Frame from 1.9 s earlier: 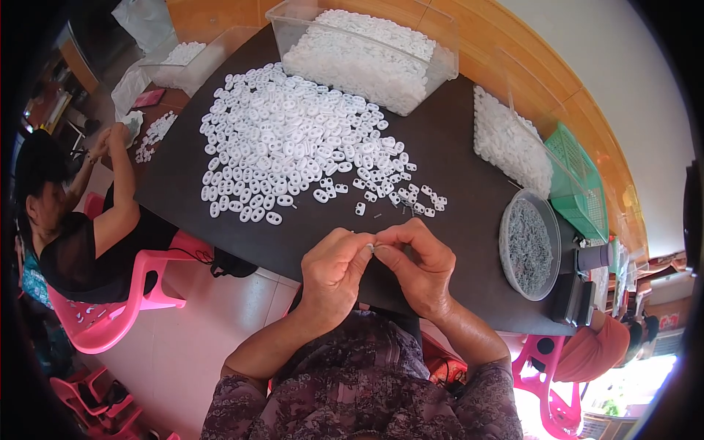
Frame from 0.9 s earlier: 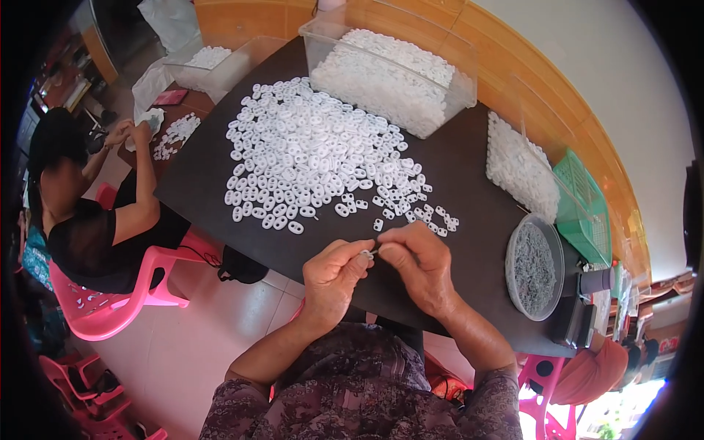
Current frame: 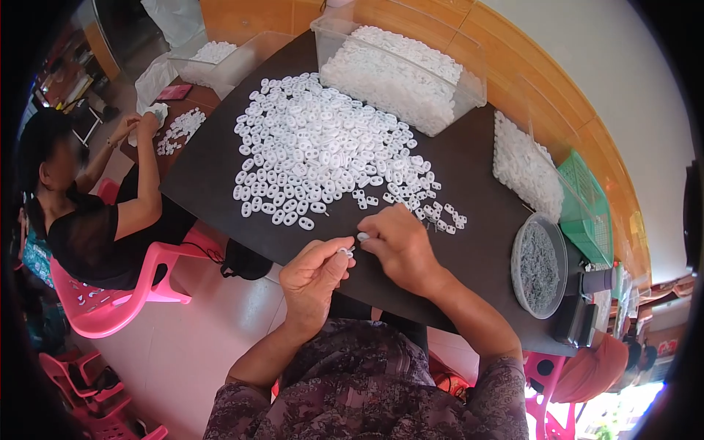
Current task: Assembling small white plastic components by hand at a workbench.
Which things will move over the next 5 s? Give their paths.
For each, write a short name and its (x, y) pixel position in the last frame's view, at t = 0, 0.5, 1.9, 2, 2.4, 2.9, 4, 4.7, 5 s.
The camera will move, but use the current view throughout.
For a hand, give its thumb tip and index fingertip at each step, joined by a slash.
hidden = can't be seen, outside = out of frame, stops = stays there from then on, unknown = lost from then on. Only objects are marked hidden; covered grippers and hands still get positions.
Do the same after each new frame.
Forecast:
white two-hole plastic insert: (345, 253) (378, 255) (378, 255) (379, 255) (382, 253) (387, 252) (395, 263) (396, 267) (393, 270)
white oval plastic shell: (363, 236) (397, 243) (390, 246) (391, 247) (389, 248) (389, 248) (398, 258) (399, 261) (397, 265)
left hand: (345, 255)/(350, 239) (379, 260)/(379, 241) (380, 260)/(380, 236) (381, 260)/(381, 238) (384, 258)/(383, 234) (382, 254)/(384, 232) (388, 264)/(389, 243) (384, 266)/(388, 249) (384, 270)/(387, 249)
right hand: (371, 241)/(367, 233) (402, 240)/(393, 234) (397, 246)/(393, 237) (399, 246)/(394, 237) (397, 250)/(391, 241) (390, 264)/(392, 239) (391, 271)/(402, 244) (389, 277)/(401, 248) (388, 280)/(401, 249)

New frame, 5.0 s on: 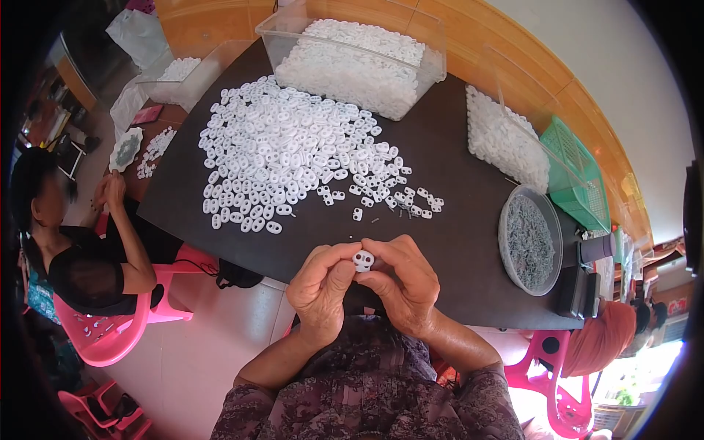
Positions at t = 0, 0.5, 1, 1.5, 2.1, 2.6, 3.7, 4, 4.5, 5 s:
white two-hole plastic insert: (363, 265) (361, 267) (360, 270) (359, 275) (369, 272) (541, 120) hidden hidden hidden hidden
white oval plastic shell: (363, 260) (361, 263) (360, 266) (359, 271) (369, 269) (541, 118) hidden hidden hidden hidden
white two-hole plastic insert: (357, 214) (357, 214) (357, 214) (357, 214) (357, 214) hidden hidden hidden hidden (360, 244)
small metal spring: (375, 220) (375, 220) (375, 220) (375, 220) (375, 220) hidden hidden hidden (366, 240) (373, 246)
left hand: (353, 267)/(354, 244) (354, 271)/(354, 249) (351, 274)/(351, 254) (351, 280)/(352, 262) (361, 274)/(361, 257) (369, 232)/(378, 220) (346, 228)/(349, 220) (347, 227)/(348, 223) (357, 234)/(366, 228) (359, 244)/(364, 236)

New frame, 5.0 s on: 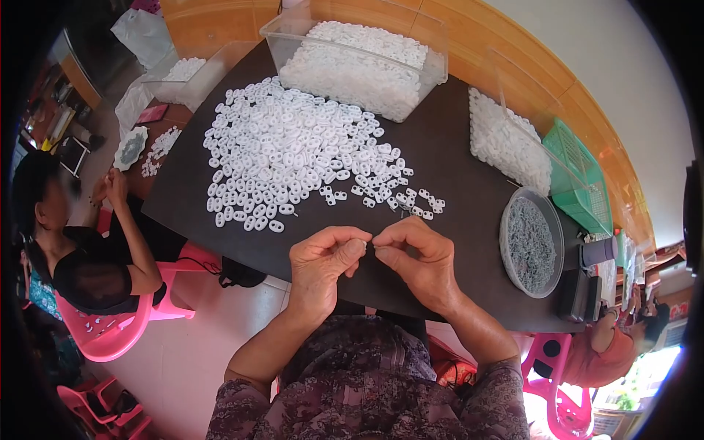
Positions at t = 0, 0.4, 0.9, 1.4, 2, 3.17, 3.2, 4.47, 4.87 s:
white two-hole plastic insert: (362, 243) (363, 246) (362, 247) (360, 243) (360, 245) (352, 228) (354, 229) (359, 244) (358, 245)
left hand: (361, 243)/(365, 236) (364, 249)/(368, 240) (362, 249)/(363, 241) (360, 248)/(362, 238) (359, 246)/(360, 239) (350, 229)/(353, 219) (352, 231)/(356, 221) (360, 248)/(358, 236) (357, 247)/(355, 239)
right hand: (382, 252)/(381, 241) (378, 253)/(380, 237) (375, 253)/(376, 241) (372, 249)/(374, 237) (367, 246)/(370, 244) (373, 238)/(378, 233) (373, 239)/(378, 234) unknown

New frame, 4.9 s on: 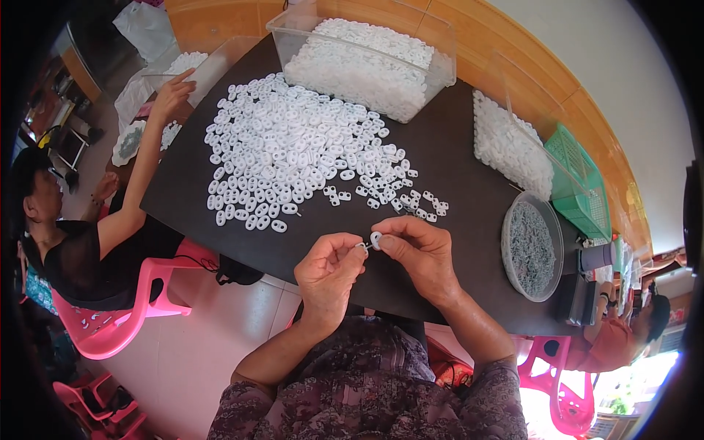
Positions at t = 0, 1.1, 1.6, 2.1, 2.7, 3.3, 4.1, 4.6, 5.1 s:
white two-hole plastic insert: (362, 246) (365, 248) (367, 249) (371, 255) (369, 259) (365, 264) (368, 271) stops
white oval plastic shell: (376, 240) (369, 244) (368, 244) (372, 249) (370, 254) (367, 259) (370, 266) (369, 274) (370, 273)
left hand: (361, 249)/(359, 241) (363, 249)/(361, 239) (363, 252)/(362, 228) (363, 255)/(363, 236) (362, 261)/(364, 241) (358, 266)/(358, 249) (362, 276)/(365, 251) (359, 285)/(362, 262) (359, 278)/(363, 262)
right hand: (384, 241)/(377, 228) (379, 248)/(376, 236) (375, 258)/(372, 236) (373, 267)/(379, 237) (370, 265)/(379, 241) (364, 269)/(375, 244) (357, 280)/(375, 254) unknown

